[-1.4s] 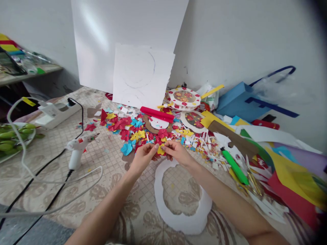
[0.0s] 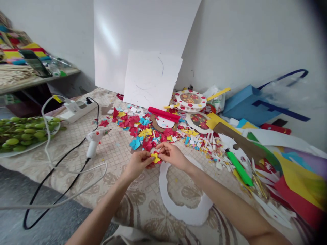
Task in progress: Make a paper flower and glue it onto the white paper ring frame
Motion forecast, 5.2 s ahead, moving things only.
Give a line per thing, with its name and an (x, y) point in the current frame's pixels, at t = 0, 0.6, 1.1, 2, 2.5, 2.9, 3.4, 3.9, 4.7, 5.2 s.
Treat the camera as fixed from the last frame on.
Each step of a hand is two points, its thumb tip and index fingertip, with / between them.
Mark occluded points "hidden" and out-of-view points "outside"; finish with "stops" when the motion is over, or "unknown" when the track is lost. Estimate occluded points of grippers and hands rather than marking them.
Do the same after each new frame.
yellow paper flower: (156, 158) (147, 167) (145, 170) stops
red paper flower: (159, 152) (154, 158) (157, 153) (149, 144) (151, 144) (151, 144) (151, 144) (151, 144) (153, 147) (157, 153)
white hot glue gun: (95, 138) (95, 138) (94, 139) (128, 151) (136, 151) (135, 153) (136, 154) (134, 153) (117, 153) (106, 146)
left hand: (158, 157)/(155, 159) (148, 166)/(151, 167) (110, 150)/(87, 139) (128, 159)/(126, 159) (134, 159)/(131, 154) (132, 161)/(131, 157) (133, 162)/(131, 158) (133, 161)/(132, 158) (120, 159)/(116, 157) (109, 153)/(104, 146)
right hand: (159, 155)/(157, 150) (158, 155)/(155, 154) (159, 151)/(161, 151) (153, 145)/(154, 144) (153, 145)/(154, 144) (155, 146)/(156, 145) (155, 145)/(156, 144) (155, 145)/(156, 144) (157, 147)/(159, 146) (160, 154)/(162, 152)

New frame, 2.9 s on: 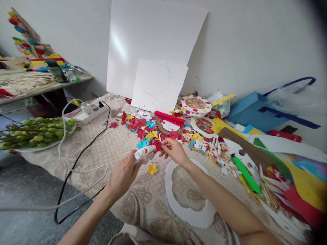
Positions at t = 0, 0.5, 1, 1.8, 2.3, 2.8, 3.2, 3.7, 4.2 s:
yellow paper flower: (152, 169) (152, 169) (152, 169) (152, 169) (152, 169) (152, 169) (153, 165) (160, 160) (161, 160)
red paper flower: (158, 146) (158, 146) (158, 146) (160, 148) (164, 154) (162, 156) (162, 157) (161, 161) (162, 162)
white hot glue gun: (144, 152) (144, 153) (144, 152) (128, 151) (117, 146) stops
left hand: (142, 159)/(140, 156) (143, 160)/(140, 157) (143, 160)/(141, 158) (130, 158)/(126, 155) (119, 152)/(114, 146) (142, 169)/(141, 162) (151, 165)/(149, 167) (161, 160)/(158, 162) (162, 159)/(156, 160)
right hand: (161, 147)/(162, 146) (161, 146)/(163, 146) (162, 147)/(163, 146) (164, 149)/(165, 147) (166, 155)/(168, 154) (165, 157)/(166, 155) (166, 157)/(166, 156) (163, 160)/(163, 158) (163, 160)/(164, 158)

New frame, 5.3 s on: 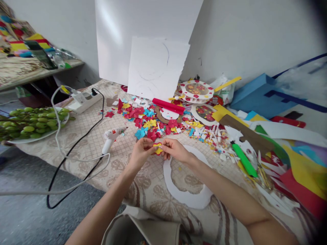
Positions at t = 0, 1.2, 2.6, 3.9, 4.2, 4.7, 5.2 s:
yellow paper flower: (158, 148) (157, 146) (151, 151) (158, 151) (156, 151) stops
red paper flower: (159, 150) (157, 148) (152, 153) (158, 153) stops
left hand: (159, 147)/(152, 143) (160, 149)/(157, 153) (151, 148)/(148, 153) (159, 146)/(156, 152) (157, 145)/(155, 153) stops
right hand: (159, 147)/(161, 149) (160, 142)/(162, 149) (155, 145)/(158, 151) (162, 144)/(164, 151) (171, 143)/(172, 149) (185, 136)/(185, 139) (202, 126)/(201, 125)

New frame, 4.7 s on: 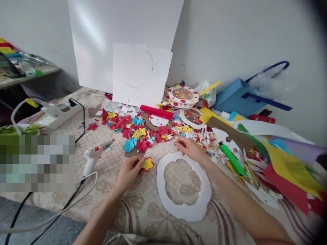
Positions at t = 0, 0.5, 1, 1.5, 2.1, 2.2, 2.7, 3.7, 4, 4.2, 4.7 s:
smartphone: (36, 164) (36, 164) (36, 164) (36, 164) (36, 164) (36, 164) (36, 164) (43, 157) (43, 154) (64, 151) (64, 153)
left hand: (147, 159)/(145, 166) (147, 159)/(145, 167) (141, 164)/(143, 158) (129, 170)/(132, 164) (125, 174)/(131, 169) (122, 178)/(128, 173) (65, 187)/(58, 174) (59, 157)/(44, 140) (62, 153)/(37, 137) (79, 149)/(59, 134) (75, 157)/(64, 145)
right hand: (176, 144)/(176, 147) (192, 131)/(191, 130) (180, 135)/(180, 137) (135, 135)/(129, 136) (123, 125)/(115, 124) (121, 129)/(112, 129) (125, 134)/(118, 134) (159, 154)/(150, 152) (163, 154)/(153, 152) (162, 155)/(153, 153) (163, 157)/(154, 155)

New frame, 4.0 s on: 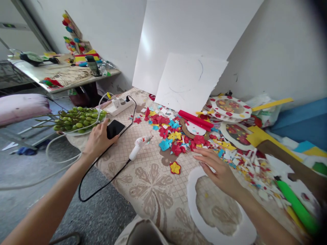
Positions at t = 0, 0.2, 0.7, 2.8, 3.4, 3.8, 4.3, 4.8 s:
smartphone: (110, 132) (121, 133) (123, 135) (121, 138) stops
left hand: (119, 134)/(109, 119) (129, 135)/(120, 120) (127, 140)/(121, 129) (105, 143)/(109, 139) (119, 135)/(128, 127) (108, 138)/(111, 132) (102, 146)/(100, 141) (105, 147)/(103, 140)
right hand: (202, 163)/(193, 158) (202, 164)/(193, 159) (200, 166)/(191, 161) (198, 170)/(189, 164) (202, 173)/(193, 167) (202, 174)/(194, 168) (204, 176)/(193, 171) (206, 181)/(195, 173)

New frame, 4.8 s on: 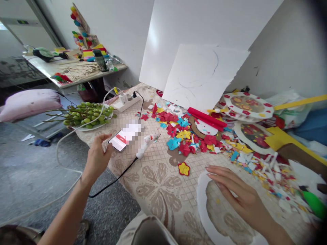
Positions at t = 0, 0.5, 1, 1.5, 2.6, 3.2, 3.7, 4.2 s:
left hand: (112, 144)/(110, 136) (116, 136)/(113, 126) (124, 130)/(119, 120) (131, 139)/(125, 122) (136, 136)/(129, 121) (136, 136)/(129, 121) (129, 130)/(123, 119) (122, 135)/(120, 121)
right hand: (220, 186)/(208, 177) (233, 194)/(221, 183) (240, 194)/(229, 182) (241, 194)/(229, 181) (242, 193)/(232, 181) (243, 194)/(233, 182) stops

